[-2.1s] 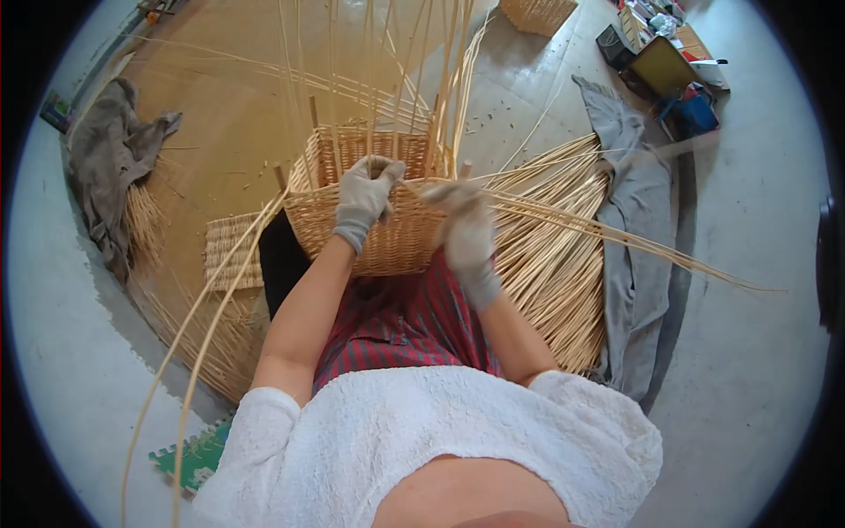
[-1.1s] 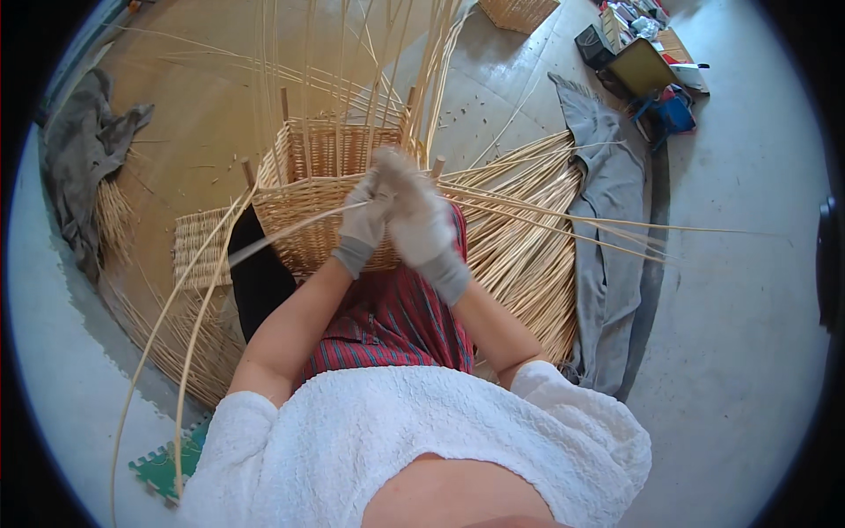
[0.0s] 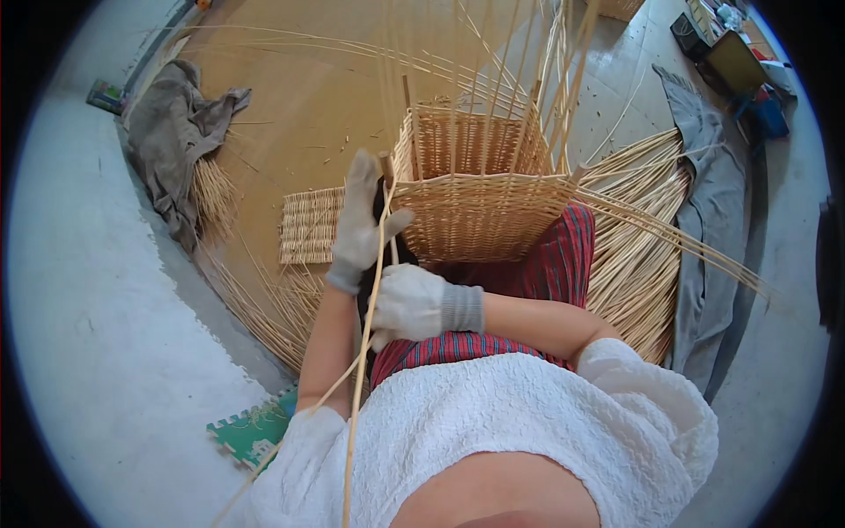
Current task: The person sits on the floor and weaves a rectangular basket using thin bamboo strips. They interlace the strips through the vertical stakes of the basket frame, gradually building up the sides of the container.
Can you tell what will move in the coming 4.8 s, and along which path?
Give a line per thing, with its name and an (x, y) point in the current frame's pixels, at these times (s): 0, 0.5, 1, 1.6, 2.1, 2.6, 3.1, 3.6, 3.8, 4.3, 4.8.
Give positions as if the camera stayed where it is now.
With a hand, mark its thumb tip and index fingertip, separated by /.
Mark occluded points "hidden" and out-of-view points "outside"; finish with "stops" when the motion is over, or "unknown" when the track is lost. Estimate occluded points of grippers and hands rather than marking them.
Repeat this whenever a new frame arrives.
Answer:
left hand: (385, 195)/(376, 165) (422, 191)/(397, 163) (422, 173)/(407, 176) (410, 166)/(384, 155) (460, 173)/(458, 170) (477, 164)/(467, 170) (508, 163)/(509, 159) (518, 178)/(508, 168) (423, 206)/(417, 188) (401, 202)/(396, 188) (400, 152)/(403, 149)
right hand: (386, 337)/(387, 319) (519, 172)/(517, 158) (417, 84)/(411, 43) (477, 135)/(480, 116) (525, 179)/(525, 172) (555, 182)/(542, 175) (593, 170)/(605, 152) (547, 235)/(548, 213) (406, 275)/(386, 247) (352, 274)/(364, 262) (293, 100)/(291, 116)

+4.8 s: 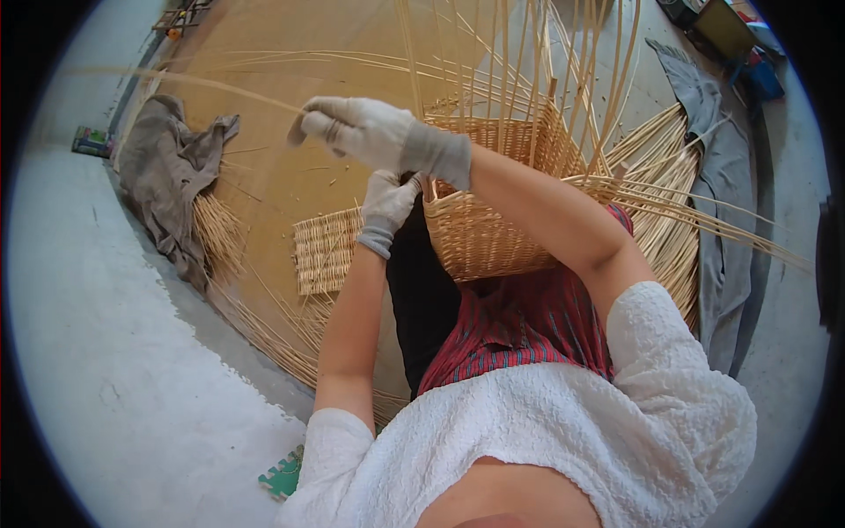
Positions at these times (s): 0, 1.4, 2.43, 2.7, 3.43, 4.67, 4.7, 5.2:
unfinished woven basket with long strips: (508, 198) (502, 202) (500, 197) (492, 193) (479, 224) (492, 214) (495, 215) (500, 223)
left hand: (424, 172)/(426, 168) (466, 185)/(454, 184) (566, 200)/(582, 170) (551, 187)/(547, 163) (375, 313)/(353, 262) (452, 258)/(425, 227) (453, 256)/(423, 226) (437, 224)/(411, 183)
right hand: (304, 136)/(303, 153) (568, 205)/(571, 180) (671, 124)/(696, 107) (586, 222)/(585, 214) (587, 190)/(602, 165) (548, 254)/(556, 248) (544, 259)/(551, 254) (526, 138)/(521, 139)

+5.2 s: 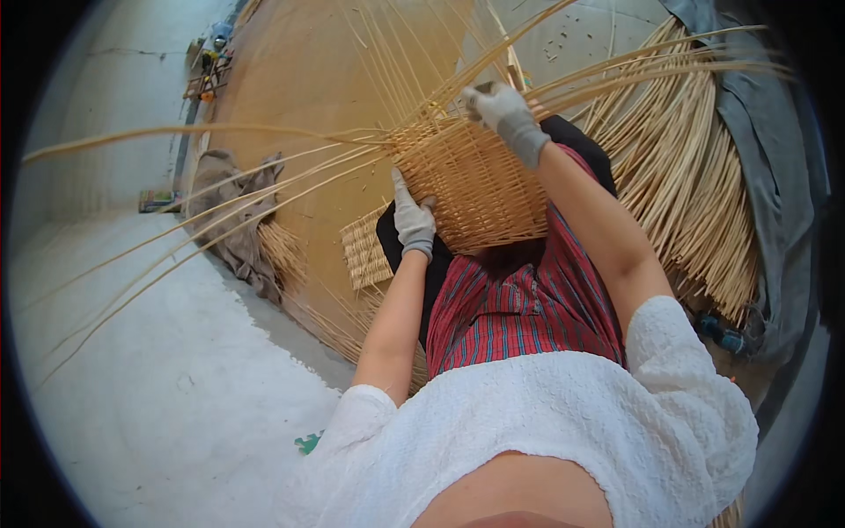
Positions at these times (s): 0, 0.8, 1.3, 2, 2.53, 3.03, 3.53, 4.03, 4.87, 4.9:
left hand: (430, 200)/(394, 170) (448, 189)/(443, 186) (463, 189)/(455, 187) (450, 178)/(459, 186) (465, 170)/(462, 159) (506, 161)/(504, 169) (402, 248)/(398, 246) (335, 229)/(339, 208) (438, 195)/(407, 177) (437, 194)/(407, 178)
right hand: (464, 98)/(469, 101) (519, 177)/(506, 197) (362, 112)/(363, 103) (424, 109)/(411, 87) (566, 143)/(575, 134) (561, 191)/(558, 175) (442, 291)/(424, 275) (464, 193)/(473, 216) (463, 179)/(459, 166) (448, 164)/(443, 149)

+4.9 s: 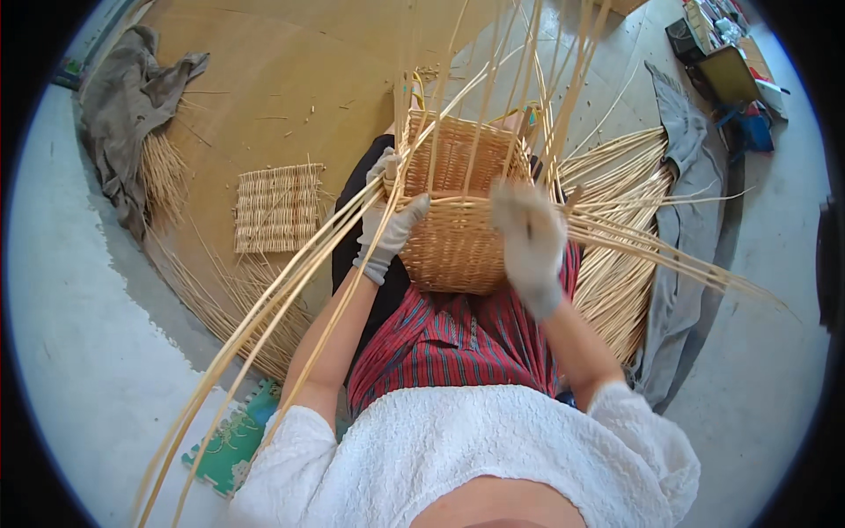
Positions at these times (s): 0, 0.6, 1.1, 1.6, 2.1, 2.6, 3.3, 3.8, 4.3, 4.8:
left hand: (427, 199)/(395, 161) (431, 224)/(417, 211) (484, 187)/(472, 199) (517, 214)/(532, 175) (460, 240)/(467, 211) (381, 231)/(366, 192) (406, 237)/(395, 205) (444, 189)/(426, 161) (446, 186)/(431, 168) (511, 184)/(492, 192)
right hand: (495, 193)/(499, 174) (548, 210)/(551, 203) (567, 188)/(583, 163) (599, 194)/(617, 181) (570, 189)/(579, 162) (391, 86)/(396, 92) (524, 214)/(491, 214) (521, 192)/(531, 174) (552, 220)/(545, 206) (585, 156)/(613, 130)

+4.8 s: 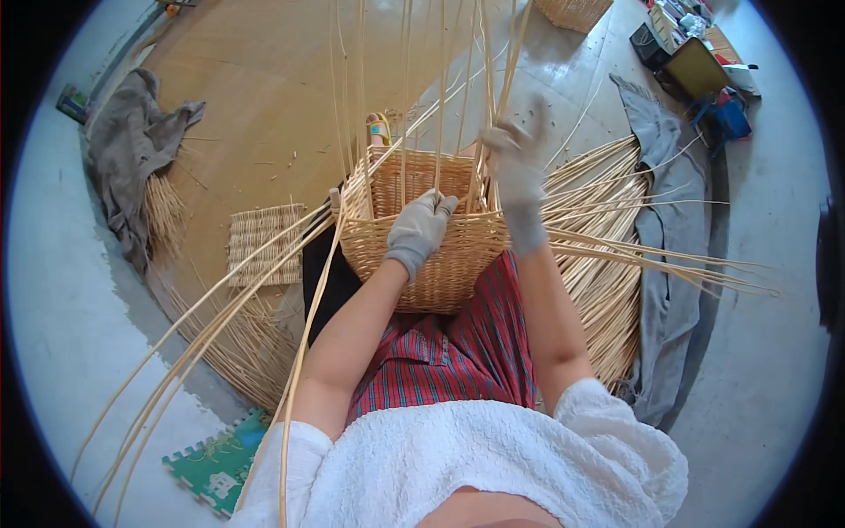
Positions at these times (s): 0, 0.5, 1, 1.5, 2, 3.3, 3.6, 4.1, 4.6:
unfinished woven basket with long strips: (422, 231) (419, 227) (417, 229) (404, 222) (404, 225) (420, 230) (423, 232) (416, 228) (431, 222)
left hand: (453, 201)/(440, 212) (334, 248)/(330, 246) (325, 262)/(311, 224) (350, 237)/(327, 210) (375, 219)/(346, 193) (420, 199)/(413, 177) (480, 202)/(475, 211) (481, 241)/(499, 193) (400, 202)/(425, 203)
right hand: (510, 158)/(532, 127) (427, 258)/(429, 223) (348, 389)/(357, 378) (461, 212)/(453, 202) (416, 195)/(410, 176) (544, 223)/(533, 217) (537, 144)/(543, 117) (577, 191)/(579, 170) (476, 212)/(488, 193)

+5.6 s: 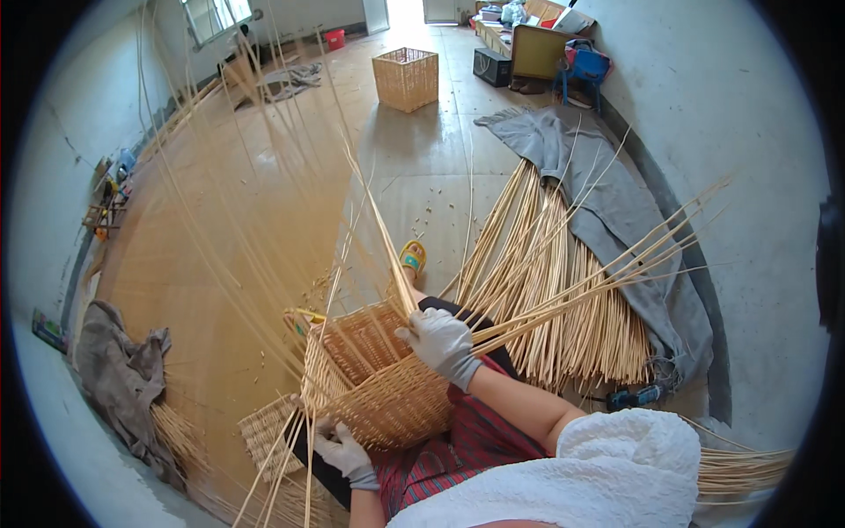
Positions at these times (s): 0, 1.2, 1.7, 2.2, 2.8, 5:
left hand: (339, 424)/(328, 420) (336, 432)/(326, 421) (332, 443)/(331, 427) (349, 378)/(350, 367) (390, 350)/(389, 348) (339, 397)/(323, 396)
right hand: (404, 330)/(420, 328) (350, 508)/(324, 519) (401, 333)/(398, 327) (332, 320)/(322, 302) (399, 316)/(386, 301) (385, 355)/(384, 355)

